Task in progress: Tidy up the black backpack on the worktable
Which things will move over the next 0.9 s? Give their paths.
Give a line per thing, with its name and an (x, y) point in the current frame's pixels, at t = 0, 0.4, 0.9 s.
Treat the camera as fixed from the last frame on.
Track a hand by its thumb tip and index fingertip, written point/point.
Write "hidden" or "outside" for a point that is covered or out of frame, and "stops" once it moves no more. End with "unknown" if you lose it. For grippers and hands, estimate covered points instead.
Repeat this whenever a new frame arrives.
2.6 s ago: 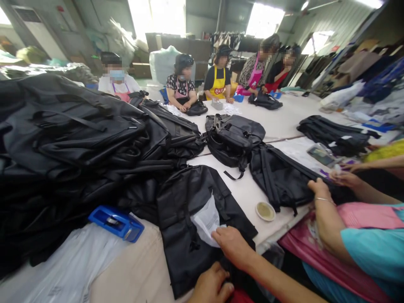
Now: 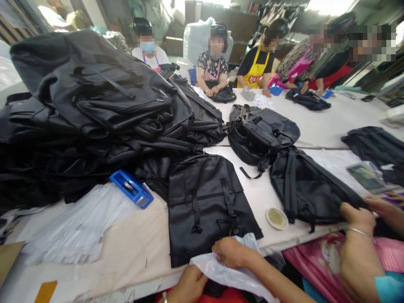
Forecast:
translucent white plastic bag: (232, 271) (222, 281) (222, 284)
left hand: (212, 273)/(221, 265) (194, 247)/(202, 236) (201, 216)/(196, 219)
right hand: (220, 257)/(218, 259) (217, 265)/(214, 265) (215, 264)/(211, 264)

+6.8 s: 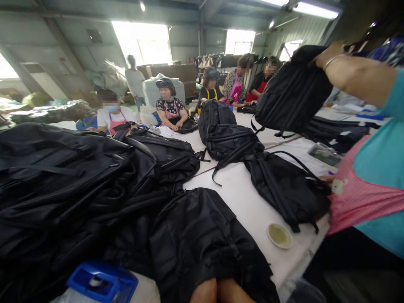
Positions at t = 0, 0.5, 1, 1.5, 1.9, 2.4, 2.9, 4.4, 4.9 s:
black backpack with buckle straps: hidden (205, 257) (200, 270) (202, 272) (203, 272) (206, 265) (208, 258) (209, 234) (219, 222)

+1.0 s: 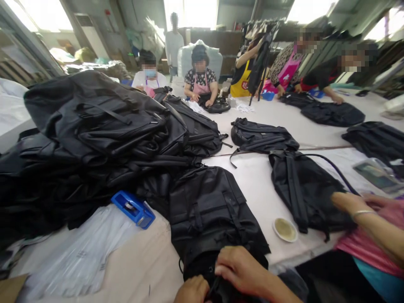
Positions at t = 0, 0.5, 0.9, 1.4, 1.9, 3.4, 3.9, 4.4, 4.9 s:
black backpack with buckle straps: (213, 223) (213, 226) (214, 226) (218, 222) (221, 219) (225, 202) (238, 196) (250, 189) (259, 200)
left hand: (207, 298)/(207, 292) (198, 265)/(200, 268) (200, 258)/(201, 252) (209, 253)/(211, 244) (232, 278)/(238, 271) (256, 231)/(257, 234) unknown
right hand: (217, 267)/(218, 270) (210, 254)/(205, 256) (201, 245)/(196, 238) (210, 230)/(207, 229) (236, 238)/(227, 235) (256, 224)/(257, 221) unknown

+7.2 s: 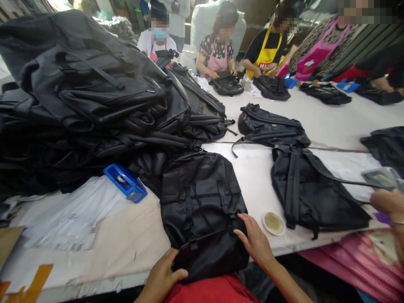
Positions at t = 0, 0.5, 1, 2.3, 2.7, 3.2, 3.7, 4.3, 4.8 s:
black backpack with buckle straps: (203, 215) (205, 212) (205, 208) (194, 213) (193, 209) (191, 207) (190, 204) (193, 198) (194, 202)
right hand: (238, 230)/(238, 219) (243, 230)/(243, 225) (244, 230)/(244, 230) (232, 233)/(232, 231) (209, 230)/(203, 223) (210, 235)/(206, 237) (199, 233)/(200, 231) (200, 235)/(201, 235) (204, 237)/(204, 236)

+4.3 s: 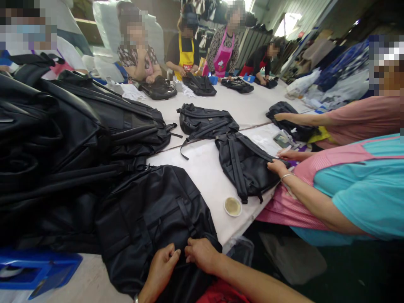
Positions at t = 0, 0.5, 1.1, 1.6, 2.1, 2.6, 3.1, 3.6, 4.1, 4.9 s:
black backpack with buckle straps: (158, 231) (160, 235) (163, 244) (152, 240) (129, 262) outside outside outside outside outside
left hand: (179, 250)/(171, 261) (176, 247)/(168, 256) (162, 255)/(162, 237) (150, 269)/(162, 255) unknown
right hand: (187, 260)/(189, 257) (191, 256)/(192, 256) (194, 252)/(187, 246) (172, 268)/(171, 263) (170, 288)/(164, 288) (183, 276)/(179, 275) (171, 288)/(171, 276) outside/(152, 289) outside outside

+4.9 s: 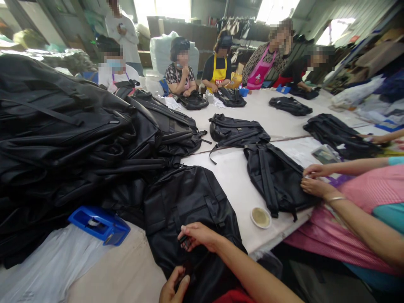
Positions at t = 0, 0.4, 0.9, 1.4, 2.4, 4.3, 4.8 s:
black backpack with buckle straps: (191, 229) (195, 232) (196, 231) (196, 228) (196, 227) (199, 210) (198, 210)
right hand: (181, 229)/(179, 241) (190, 241)/(190, 242) (187, 242)/(188, 241) (185, 239)/(187, 239) (211, 238)/(206, 235) (239, 247)/(240, 233) (244, 259)/(250, 244)

